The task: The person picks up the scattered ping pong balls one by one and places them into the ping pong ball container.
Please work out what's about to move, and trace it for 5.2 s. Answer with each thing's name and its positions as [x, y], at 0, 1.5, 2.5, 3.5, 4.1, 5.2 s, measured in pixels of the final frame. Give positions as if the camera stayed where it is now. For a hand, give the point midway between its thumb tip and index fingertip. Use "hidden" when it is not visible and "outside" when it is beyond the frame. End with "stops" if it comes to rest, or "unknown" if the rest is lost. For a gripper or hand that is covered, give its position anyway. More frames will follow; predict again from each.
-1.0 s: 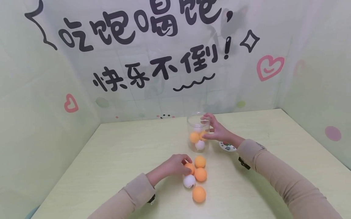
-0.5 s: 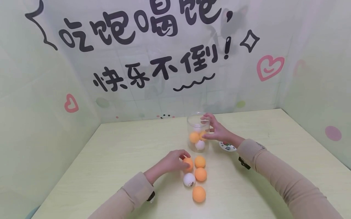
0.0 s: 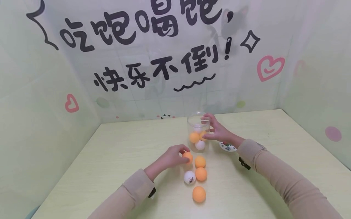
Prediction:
orange ping pong ball: [188, 158] [193, 118] [202, 132] [202, 132] hidden hidden
white ping pong ball: [189, 178] [189, 178] [189, 178] [189, 178] [184, 169] [181, 171]
left hand: [185, 156] [190, 116] [194, 113] [188, 144] [183, 166] [179, 170]

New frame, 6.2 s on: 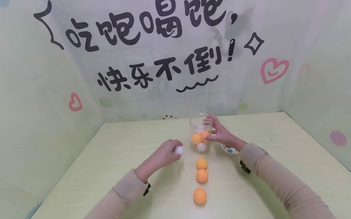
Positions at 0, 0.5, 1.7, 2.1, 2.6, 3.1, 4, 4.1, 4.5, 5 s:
white ping pong ball: [179, 151] [179, 142] [190, 115] [195, 113] [198, 132] stops
left hand: [176, 150] [177, 141] [187, 115] [192, 113] [193, 113] [193, 115] [199, 167] [201, 177] [197, 198] [192, 199]

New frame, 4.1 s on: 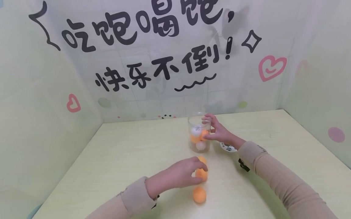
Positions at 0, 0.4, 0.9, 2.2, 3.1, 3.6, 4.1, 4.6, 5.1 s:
orange ping pong ball: [199, 195] [199, 195] [193, 196] [183, 177] [181, 148] [184, 132] [186, 122] [190, 115] [204, 124]
left hand: [199, 176] [196, 196] [191, 198] [182, 178] [181, 149] [183, 130] [185, 121] [188, 113] [191, 113]

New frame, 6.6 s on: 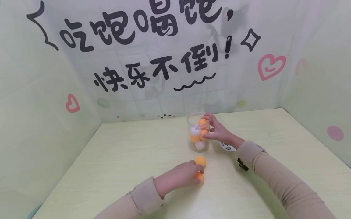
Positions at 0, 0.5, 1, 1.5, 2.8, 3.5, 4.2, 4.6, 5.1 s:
orange ping pong ball: [199, 178] [195, 182] [189, 178] [184, 166] [188, 123] [191, 113] [194, 121] stops
left hand: [196, 177] [191, 183] [185, 179] [182, 167] [186, 122] [188, 111] [189, 111] [190, 120] [194, 150]

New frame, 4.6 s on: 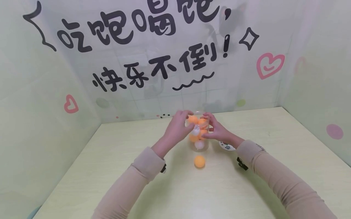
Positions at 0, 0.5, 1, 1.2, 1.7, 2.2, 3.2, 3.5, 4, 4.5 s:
orange ping pong ball: [200, 162] [200, 162] [199, 162] [197, 161] [194, 163] [190, 156] [184, 132] [185, 123] [188, 115] [193, 115]
left hand: [189, 120] [194, 149] [197, 162] [194, 162] [192, 164] [188, 157] [183, 132] [184, 123] [187, 115] [190, 114]

